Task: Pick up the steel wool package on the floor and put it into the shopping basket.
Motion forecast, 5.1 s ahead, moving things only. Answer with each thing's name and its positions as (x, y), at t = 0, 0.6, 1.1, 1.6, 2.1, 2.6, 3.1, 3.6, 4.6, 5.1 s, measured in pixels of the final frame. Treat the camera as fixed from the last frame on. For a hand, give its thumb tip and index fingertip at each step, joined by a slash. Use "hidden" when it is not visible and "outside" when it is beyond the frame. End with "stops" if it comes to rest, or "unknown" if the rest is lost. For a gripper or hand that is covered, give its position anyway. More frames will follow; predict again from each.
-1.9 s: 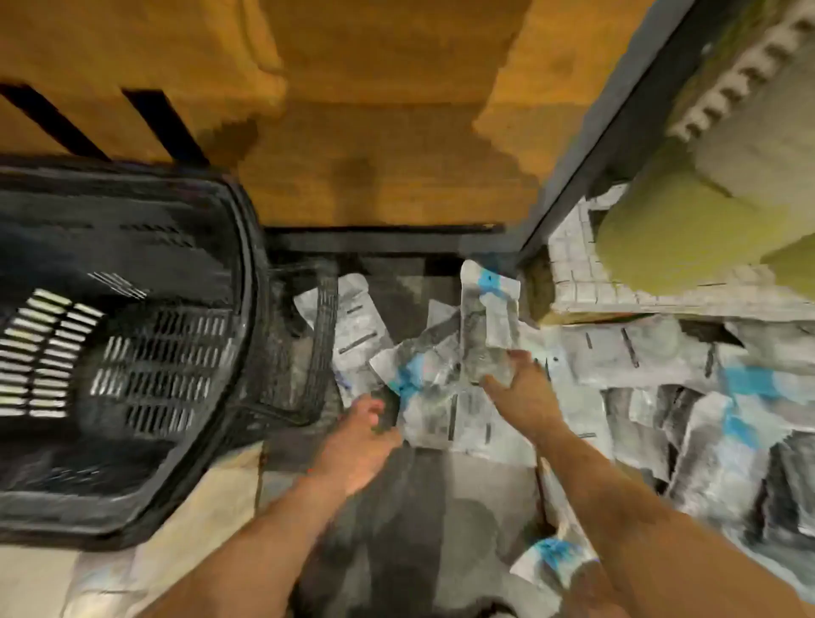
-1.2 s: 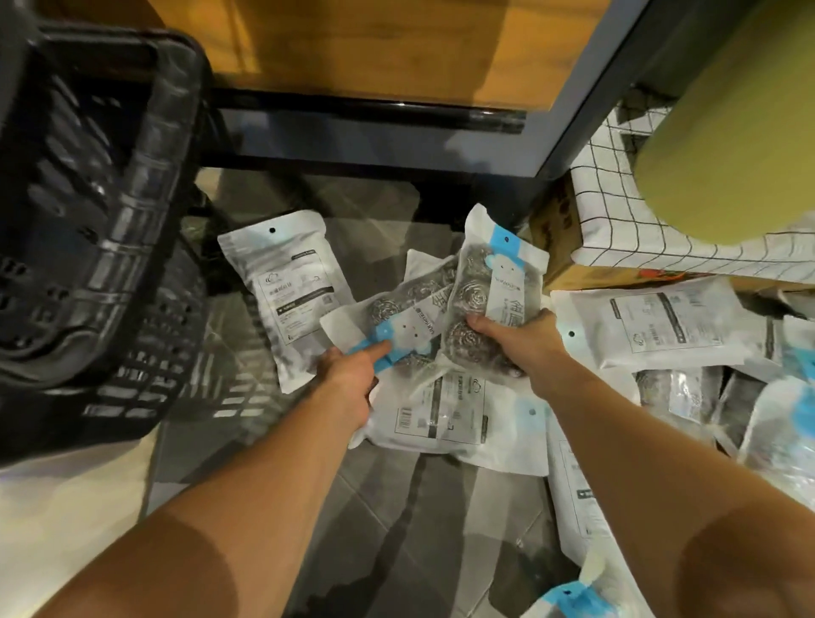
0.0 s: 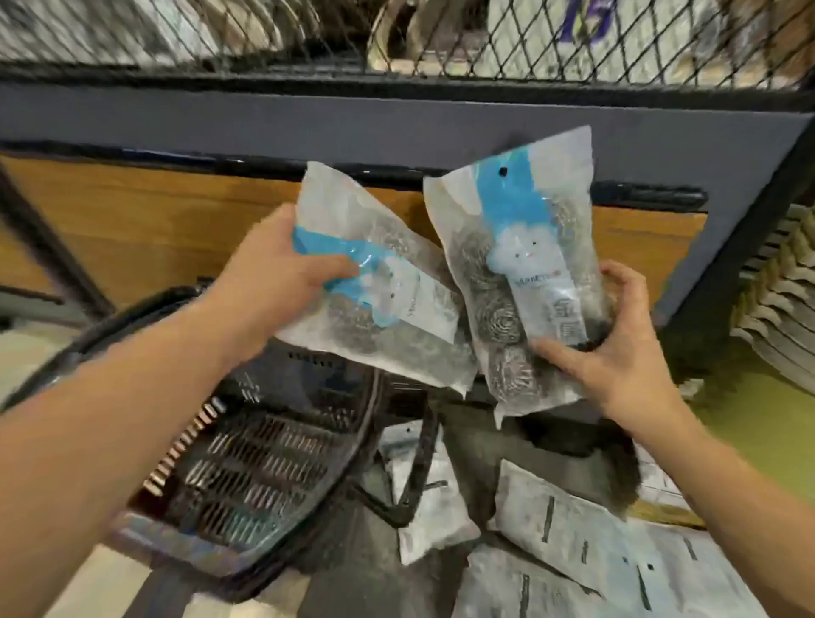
steel wool package: (379, 287) (143, 420) (224, 476) (230, 483) stops
steel wool package: (525, 274) (227, 400) (299, 473) (293, 484) (293, 484) (293, 484) (293, 484) (293, 484) (293, 484) hidden
steel wool package: (427, 497) (427, 497) (427, 497) (427, 497) (427, 497) (427, 497) (430, 488) (450, 505) (171, 351) (151, 461)
steel wool package: (522, 593) (522, 593) (522, 593) (522, 593) (522, 593) (522, 593) outside (554, 556) (229, 395) (253, 470)
left hand: (368, 272)/(344, 234) (143, 384)/(153, 362) (234, 418)/(252, 416) (245, 417)/(259, 394) (392, 288)/(395, 274) (503, 480)/(480, 467) (437, 493)/(402, 494) (457, 517)/(430, 498) (176, 378)/(159, 338) (170, 462)/(186, 428)
right hand: (530, 344)/(588, 269) (246, 405)/(275, 375) (305, 480)/(327, 476) (257, 442)/(292, 418) (422, 305)/(427, 288) (534, 581)/(532, 529) (519, 609)/(524, 550) (587, 542)/(559, 509) (295, 350)/(274, 337) (304, 452)/(278, 435)

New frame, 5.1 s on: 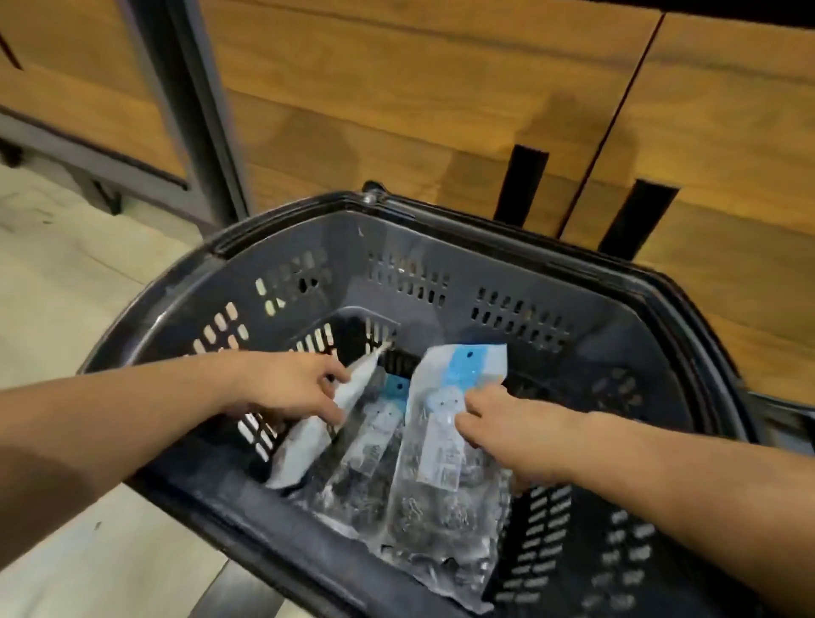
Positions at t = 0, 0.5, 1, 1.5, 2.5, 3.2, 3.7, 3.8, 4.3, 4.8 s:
steel wool package: (325, 418) (360, 442) hidden hidden hidden hidden hidden (361, 464) stops
steel wool package: (446, 465) (453, 482) hidden hidden hidden hidden hidden (470, 481) (470, 481) hidden
steel wool package: outside outside outside outside outside outside outside outside (354, 320) (342, 409)
steel wool package: outside outside outside outside outside outside hidden hidden (541, 398) (447, 484)
left hand: (340, 424)/(349, 378) (374, 397)/(375, 369) outside outside outside outside outside outside (367, 313)/(355, 301) (348, 370)/(322, 330)
right hand: (512, 459)/(470, 422) (495, 470)/(475, 424) outside outside outside outside outside unknown

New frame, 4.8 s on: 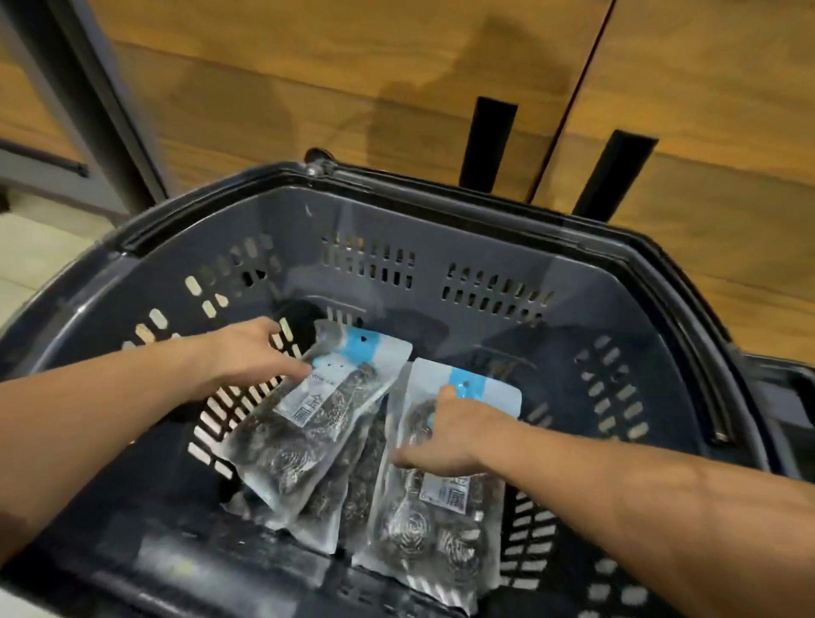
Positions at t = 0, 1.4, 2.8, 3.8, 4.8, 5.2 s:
steel wool package: (312, 414) hidden hidden (582, 582) hidden hidden
steel wool package: (439, 484) hidden hidden outside hidden hidden
steel wool package: hidden outside (717, 583) (436, 155) (295, 409) (297, 390)
steel wool package: outside outside outside (677, 209) (417, 429) (417, 429)
left hand: (314, 372)/(277, 329) outside outside (807, 134)/(687, 93) (332, 383)/(313, 323) (695, 419)/(560, 302)
right hand: (384, 455)/(440, 399) outside outside outside (519, 493)/(482, 457) (752, 491)/(618, 351)

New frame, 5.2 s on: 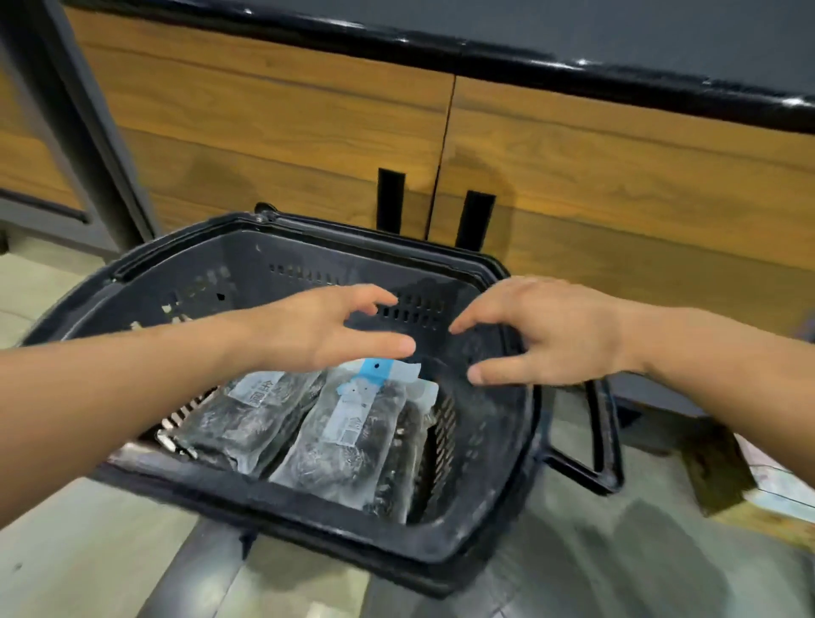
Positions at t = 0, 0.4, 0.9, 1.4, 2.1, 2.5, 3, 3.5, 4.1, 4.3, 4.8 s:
steel wool package: outside outside outside outside outside outside outside outside outside hidden (708, 438)
left hand: (418, 341)/(406, 300) (550, 604)/(489, 499) outside/(682, 546) outside outside outside outside outside outside outside (711, 416)/(754, 399)
right hand: (457, 381)/(440, 328) (543, 522)/(490, 427) (774, 595)/(668, 486) outside outside outside outside outside unknown

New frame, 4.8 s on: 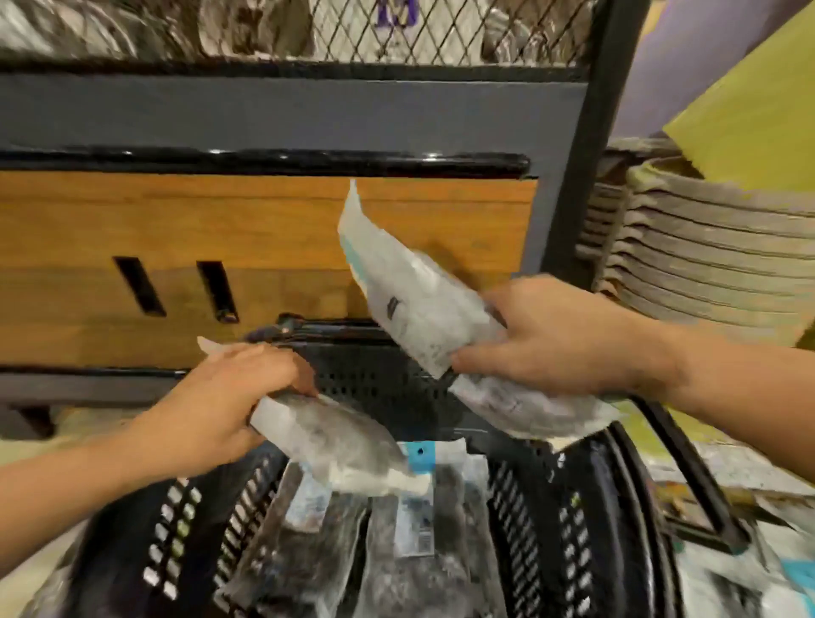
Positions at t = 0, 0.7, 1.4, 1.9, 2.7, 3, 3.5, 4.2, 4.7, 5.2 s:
steel wool package: (331, 440) (292, 523) hidden hidden hidden hidden (515, 502) hidden hidden hidden
steel wool package: (452, 331) (455, 523) hidden hidden hidden hidden (615, 523) hidden hidden hidden
steel wool package: outside outside outside outside outside outside (771, 294) (287, 499) stops
steel wool package: outside outside outside outside outside outside outside (440, 503) (410, 516) (410, 516)
left hand: (297, 422)/(321, 399) (249, 497)/(317, 477) outside outside outside outside (765, 298)/(724, 256) (291, 466)/(288, 459) (347, 412)/(307, 371) outside
right hand: (437, 352)/(487, 355) (408, 531)/(446, 487) outside outside outside outside outside (490, 484)/(439, 449) (462, 480)/(415, 427) outside

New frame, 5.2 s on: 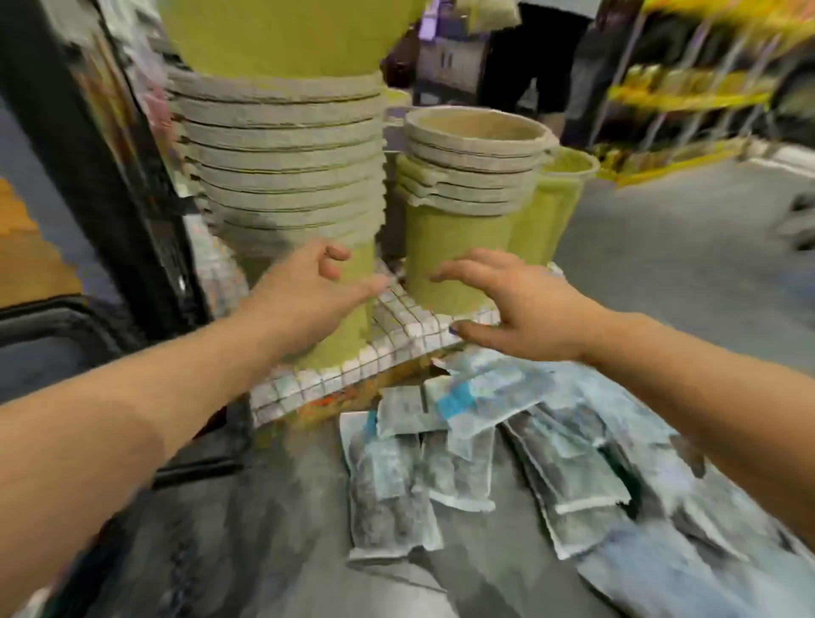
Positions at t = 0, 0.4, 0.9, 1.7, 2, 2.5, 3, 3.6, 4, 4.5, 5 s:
steel wool package: (490, 395) (490, 395) (495, 400) (371, 445) (347, 473) (399, 392) outside outside outside outside hidden
steel wool package: (407, 410) (407, 410) (407, 410) (407, 410) (437, 409) (482, 384) (283, 157) (6, 501) (20, 566) outside hidden
left hand: (391, 273)/(355, 255) (515, 416)/(487, 398) (475, 475)/(459, 471) (389, 456)/(376, 446) (359, 484)/(347, 464) (407, 404)/(385, 383) (11, 176)/outside outside outside (128, 306)/(89, 269) (447, 378)/(422, 378)
right hand: (449, 324)/(434, 275) (615, 471)/(614, 423) (533, 410)/(510, 371) (452, 455)/(439, 412) (489, 419)/(463, 384) (506, 373)/(510, 358) (272, 56)/(308, 67) outside outside (164, 289)/(150, 244) (477, 388)/(498, 378)

